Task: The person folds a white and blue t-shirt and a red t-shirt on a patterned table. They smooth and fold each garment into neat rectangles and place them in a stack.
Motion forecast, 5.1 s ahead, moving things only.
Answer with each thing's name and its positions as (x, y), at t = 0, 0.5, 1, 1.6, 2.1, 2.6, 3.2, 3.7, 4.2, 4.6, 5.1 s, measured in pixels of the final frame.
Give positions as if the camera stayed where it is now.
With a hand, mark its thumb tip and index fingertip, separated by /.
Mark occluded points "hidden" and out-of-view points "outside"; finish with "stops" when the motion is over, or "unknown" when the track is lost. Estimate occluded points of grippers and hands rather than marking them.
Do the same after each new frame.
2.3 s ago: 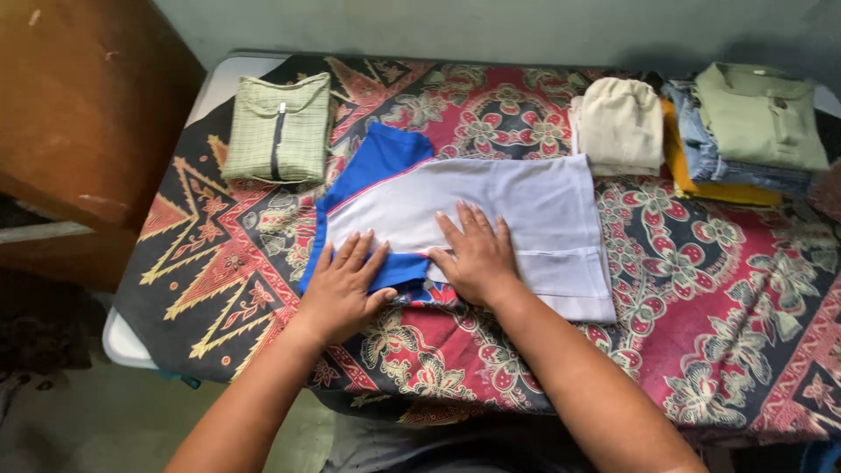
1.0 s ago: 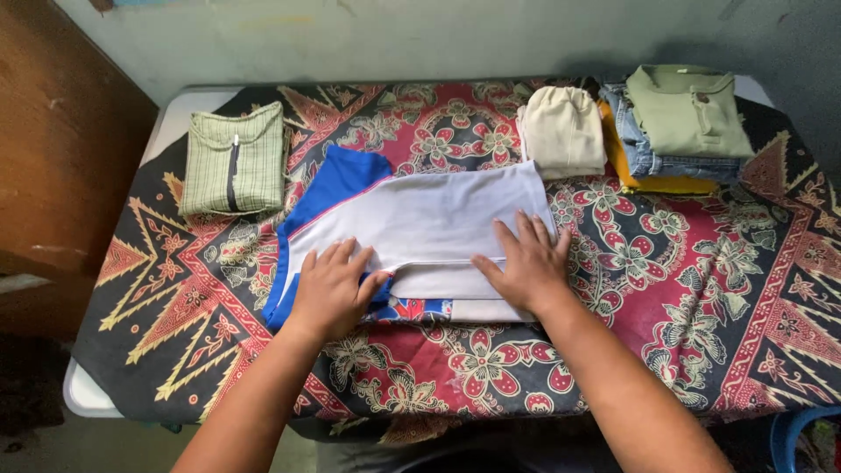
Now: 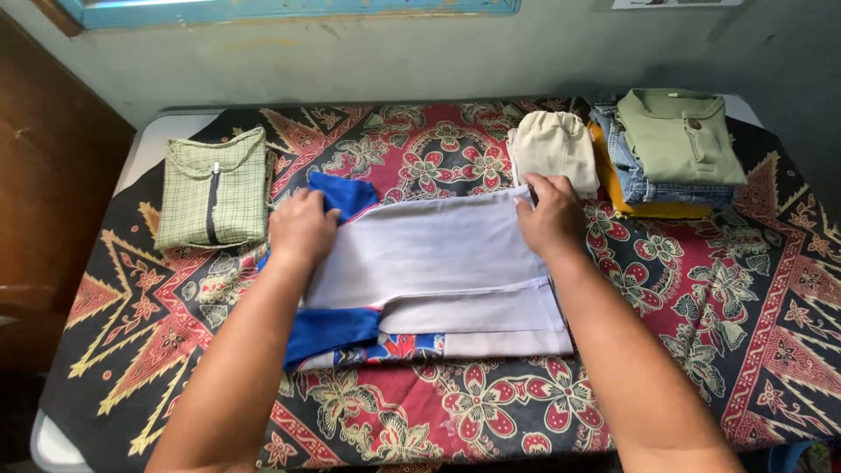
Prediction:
white and blue t-shirt: (418, 273) (418, 275) (411, 293) (412, 299) (412, 302) (403, 297) (406, 299) (400, 303) (400, 301) (397, 301) (411, 301)
left hand: (338, 214)/(323, 198) (325, 200)/(311, 183) (293, 275)/(296, 253) (290, 301)/(299, 291) (307, 271)/(310, 275) (357, 296)/(335, 244) (377, 313)/(375, 265) (273, 314)/(300, 300) (297, 297)/(284, 306) (331, 319)/(333, 281) (339, 323)/(328, 282)
right hand: (519, 203)/(526, 178) (535, 204)/(531, 181) (554, 259)/(544, 248) (566, 275)/(546, 272) (525, 252)/(515, 240) (475, 281)/(485, 234) (418, 307)/(415, 268) (384, 292)/(366, 281) (367, 279)/(377, 274) (357, 293)/(355, 280) (370, 308)/(371, 259)

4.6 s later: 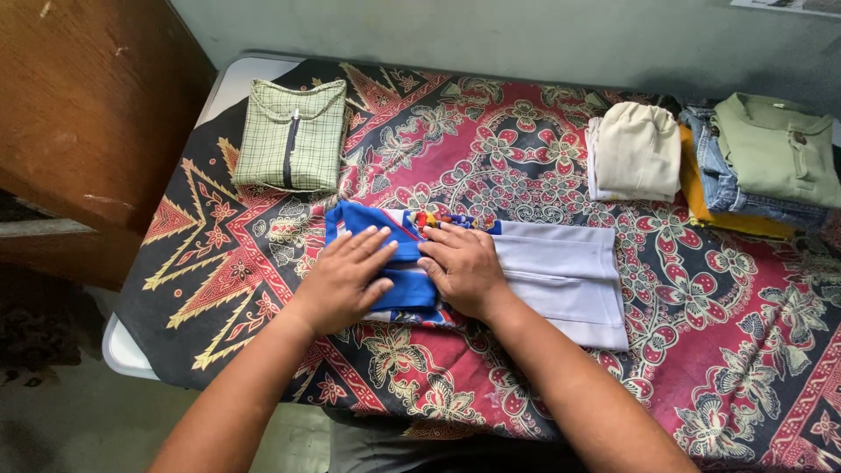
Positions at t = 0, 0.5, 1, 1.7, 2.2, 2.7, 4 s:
left hand: (394, 280)/(398, 244) (399, 286)/(391, 245) (445, 266)/(430, 222) (465, 264)/(451, 223) (584, 237)/(591, 224) (583, 245)/(598, 234) (564, 255)/(579, 232)
right hand: (420, 260)/(418, 247) (428, 277)/(434, 229) (541, 258)/(564, 224) (581, 273)/(610, 235) (601, 347)/(633, 314) (599, 347)/(622, 346) (531, 307)/(554, 268)

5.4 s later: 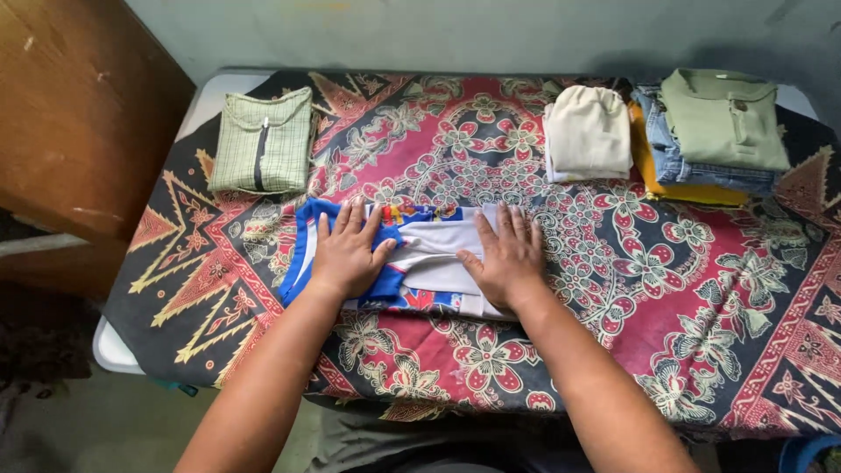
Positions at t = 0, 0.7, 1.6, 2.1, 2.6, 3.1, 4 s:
white and blue t-shirt: (410, 259) (410, 259) (405, 257) (405, 255) (387, 256) (367, 254) (339, 263)
left hand: (393, 242)/(379, 211) (432, 264)/(421, 245) (527, 321)/(524, 311) (535, 318)/(524, 314) (495, 309)/(495, 298) (411, 293)/(407, 272) (298, 298)/(287, 283)
right hand: (457, 253)/(479, 214) (514, 225)/(518, 196) (522, 222)/(527, 210) (509, 218)/(509, 211) (491, 217)/(471, 201) (394, 193)/(390, 184) (299, 212)/(301, 201)

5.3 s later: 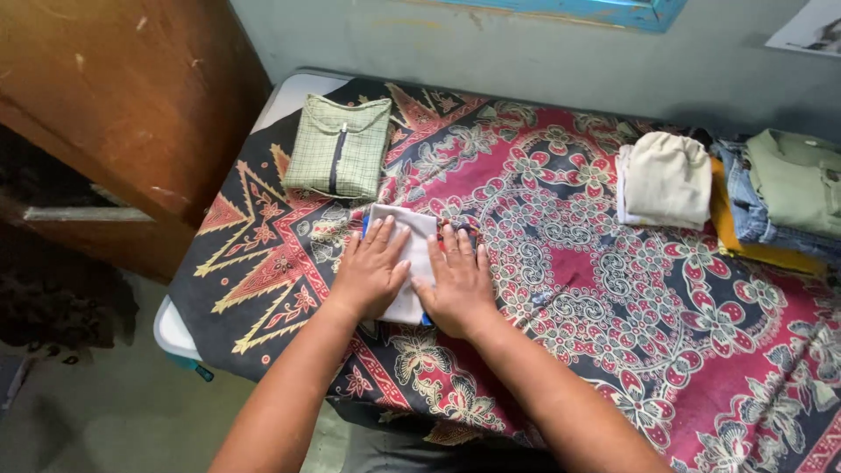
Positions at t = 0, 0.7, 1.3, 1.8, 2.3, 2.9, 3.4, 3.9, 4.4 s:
white and blue t-shirt: (413, 269) (421, 270) (416, 277) (511, 182) (504, 261) (499, 259) (497, 254) (501, 262) (500, 261)
left hand: (408, 266)/(406, 235) (455, 246)/(464, 218) (448, 256)/(454, 234) (492, 166)/(492, 138) (438, 278)/(456, 254) (469, 225)/(457, 215) (469, 236)/(466, 221) (453, 237)/(466, 224) (470, 224)/(478, 204)
right hand: (413, 281)/(431, 242) (455, 292)/(491, 254) (442, 318)/(463, 292) (543, 224)/(557, 208) (548, 295)/(558, 279) (543, 235)/(552, 217) (538, 208)/(542, 199) (555, 221)/(545, 222) (567, 235)/(539, 235)

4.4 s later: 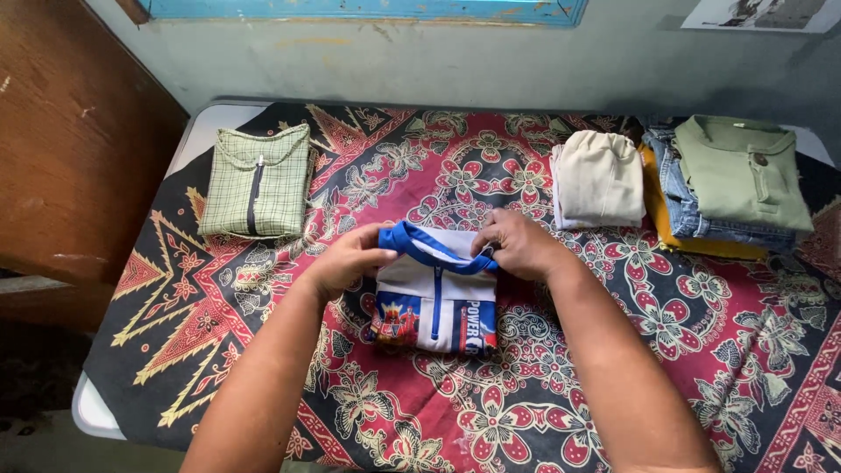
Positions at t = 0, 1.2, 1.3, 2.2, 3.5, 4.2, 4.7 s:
white and blue t-shirt: (436, 289) (438, 285) (439, 285) (443, 288) (437, 281) (435, 298) (420, 276)
left hand: (397, 257)/(406, 232) (403, 238)/(388, 221) (402, 239)/(390, 218) (430, 253)/(419, 223) (410, 258)/(393, 246) (405, 271)/(404, 254) (371, 242)/(378, 225)
right hand: (505, 251)/(476, 254) (478, 241)/(489, 237) (479, 239)/(486, 230) (457, 251)/(470, 221) (477, 254)/(505, 236) (460, 283)/(463, 263) (465, 239)/(446, 232)

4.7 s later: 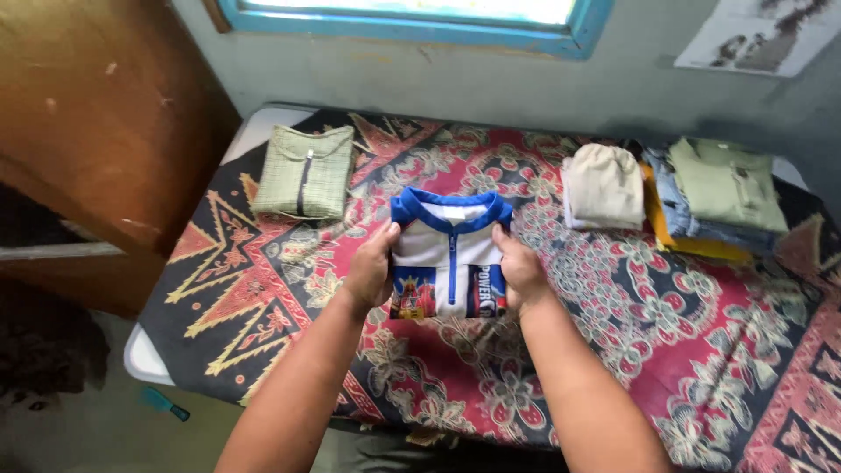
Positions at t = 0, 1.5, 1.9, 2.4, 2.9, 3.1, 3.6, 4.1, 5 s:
white and blue t-shirt: (449, 256) (310, 172) (314, 171) (310, 178) (310, 178) (310, 178) (310, 178) (310, 178) hidden
left hand: (411, 222)/(414, 212) (288, 157)/(276, 141) (319, 176)/(312, 156) (334, 182)/(317, 158) (437, 270)/(424, 235) (432, 277)/(418, 243) (467, 283)/(451, 243) (539, 313)/(531, 269) (725, 381)/(715, 371)
right hand: (489, 228)/(471, 223) (331, 163)/(349, 125) (320, 187)/(327, 159) (348, 203)/(365, 176) (491, 275)/(508, 248) (491, 282)/(509, 255) (515, 277)/(530, 251) (617, 332)/(637, 300) (766, 423)/(782, 400)

